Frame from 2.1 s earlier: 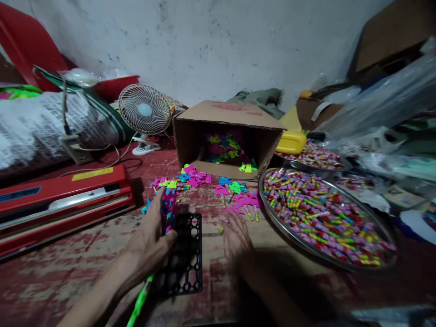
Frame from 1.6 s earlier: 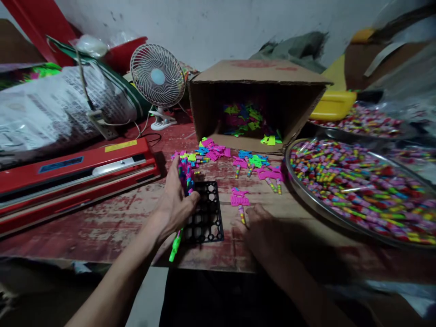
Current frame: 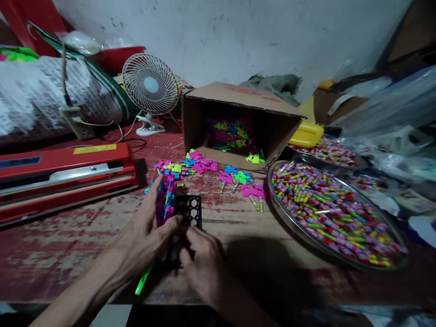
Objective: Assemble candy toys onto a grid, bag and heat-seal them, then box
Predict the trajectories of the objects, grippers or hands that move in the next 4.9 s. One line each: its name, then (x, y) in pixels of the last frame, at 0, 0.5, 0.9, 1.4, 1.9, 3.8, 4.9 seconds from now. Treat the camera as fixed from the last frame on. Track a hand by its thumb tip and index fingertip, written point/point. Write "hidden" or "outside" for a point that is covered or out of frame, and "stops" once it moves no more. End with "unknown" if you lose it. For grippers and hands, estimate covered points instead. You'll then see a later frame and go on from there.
pink candy toy: (249, 192) (250, 196) (203, 249) (171, 258) (170, 295) stops
green candy toy: (240, 178) (240, 178) (240, 178) (240, 178) (242, 176) (191, 178) (185, 189)
right hand: (187, 243)/(175, 229) (253, 208)/(251, 210) (186, 261)/(187, 262) (174, 271)/(165, 274) (234, 191)/(233, 186) (196, 203)/(191, 203) unknown

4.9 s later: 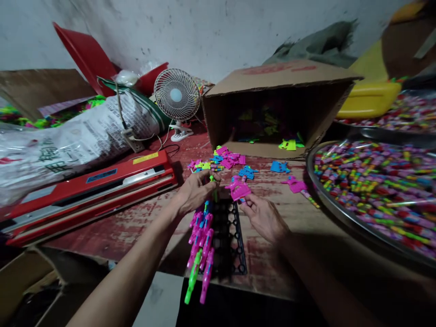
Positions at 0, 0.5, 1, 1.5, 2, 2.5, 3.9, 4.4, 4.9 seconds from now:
green candy toy: (213, 184) (212, 181) (212, 179) (211, 178) (194, 180) stops
pink candy toy: hidden (237, 192) (223, 193) hidden hidden hidden hidden hidden hidden
blue candy toy: (247, 172) (247, 172) (247, 172) (246, 169) (251, 185) (233, 199) hidden hidden hidden
pink candy toy: (297, 185) (297, 185) (297, 185) (297, 185) (297, 185) (297, 185) (283, 185) (258, 205) (240, 211)
left hand: (220, 183)/(220, 182) (220, 182)/(220, 183) (219, 181)/(219, 185) (222, 184)/(218, 186) (223, 185)/(220, 185) (221, 185)/(219, 185) (215, 188)/(209, 160) (220, 193)/(206, 160) (215, 195)/(220, 190)

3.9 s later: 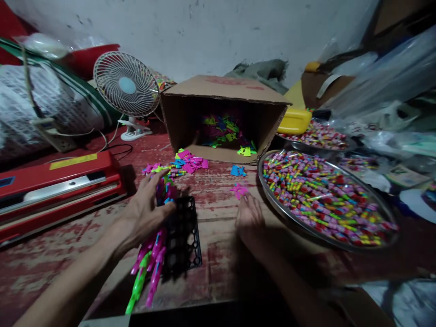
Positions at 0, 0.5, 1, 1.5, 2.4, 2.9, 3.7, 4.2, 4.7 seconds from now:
pink candy toy: (240, 191) (219, 213) (200, 223) (171, 231) hidden hidden hidden hidden hidden
yellow candy toy: (161, 173) (161, 173) (161, 173) (161, 173) (161, 173) (161, 173) (197, 195) (188, 227) (172, 250)
left hand: (171, 201)/(165, 169) (176, 208)/(161, 169) (171, 209)/(178, 202) (179, 202)/(178, 200) (138, 230)/(149, 205) (144, 226)/(151, 207) (159, 228)/(157, 201) (158, 231)/(160, 203) (156, 233)/(159, 204)
right hand: (245, 208)/(241, 196) (233, 217)/(235, 214) (189, 235)/(191, 236) (180, 251)/(163, 239) (177, 166)/(176, 153) (183, 189)/(178, 183) (215, 201)/(208, 199) (178, 238)/(176, 237) (178, 259)/(178, 261)

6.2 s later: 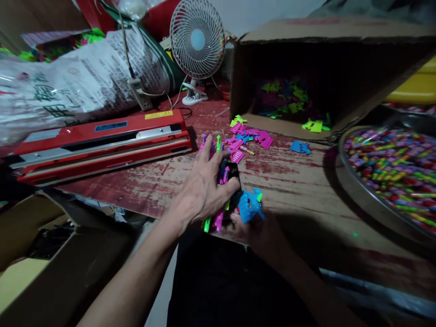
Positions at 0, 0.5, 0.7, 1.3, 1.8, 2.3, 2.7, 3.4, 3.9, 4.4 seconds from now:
blue candy toy: (250, 205) (235, 217) (229, 222) (226, 230) stops
pink candy toy: hidden hidden hidden hidden (266, 141) (246, 154) (243, 155) (228, 160) (196, 156) (226, 156)
blue candy toy: hidden hidden hidden hidden hidden hidden hidden hidden (217, 153) (253, 167)
left hand: (236, 181)/(231, 156) (240, 177)/(232, 153) (246, 186)/(229, 149) (230, 193)/(240, 150) (246, 142)/(226, 115) (243, 149)/(235, 151) (238, 149)/(235, 152) (234, 160)/(230, 161) (204, 154)/(198, 153) (237, 158)/(233, 155)

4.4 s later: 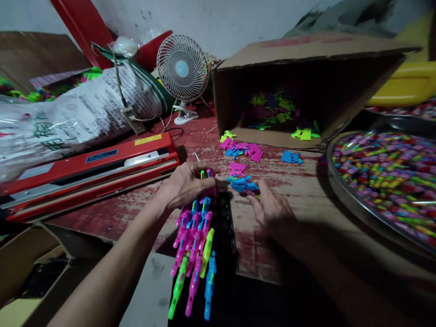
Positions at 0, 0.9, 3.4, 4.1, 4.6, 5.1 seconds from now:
blue candy toy: (242, 185) (216, 200) (198, 176) stops
pink plastic toy piece: hidden hidden (253, 201) (253, 207) (277, 271) (266, 267)
colorful wrapped candy stick: hidden hidden hidden (307, 229) (301, 261) (287, 257)
left hand: (220, 182)/(219, 176) (223, 178)/(219, 181) (263, 218)/(259, 207) (261, 215)/(254, 217) (294, 283)/(282, 286) (282, 273)/(271, 283)
right hand: (249, 197)/(248, 191) (225, 217)/(212, 198) unknown

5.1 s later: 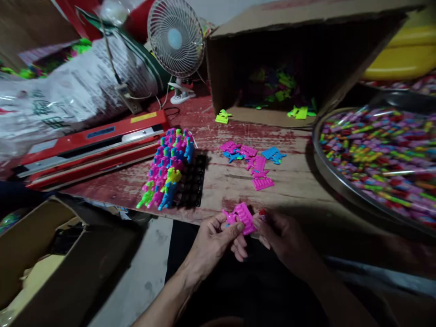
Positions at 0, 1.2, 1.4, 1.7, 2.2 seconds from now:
pink plastic toy piece: (240, 219) (244, 228) (245, 233) (247, 240) (249, 240)
colorful wrapped candy stick: (261, 214) (259, 231) (269, 236) (272, 245) (269, 242)
left hand: (250, 220)/(245, 232) (252, 229)/(254, 240) (254, 232)/(258, 239) (258, 242)/(261, 250) (261, 240)/(262, 242)
right hand: (255, 218)/(260, 232) (260, 231)/(255, 230) (262, 236)/(258, 233) (267, 245)/(261, 245) (262, 241)/(263, 249)

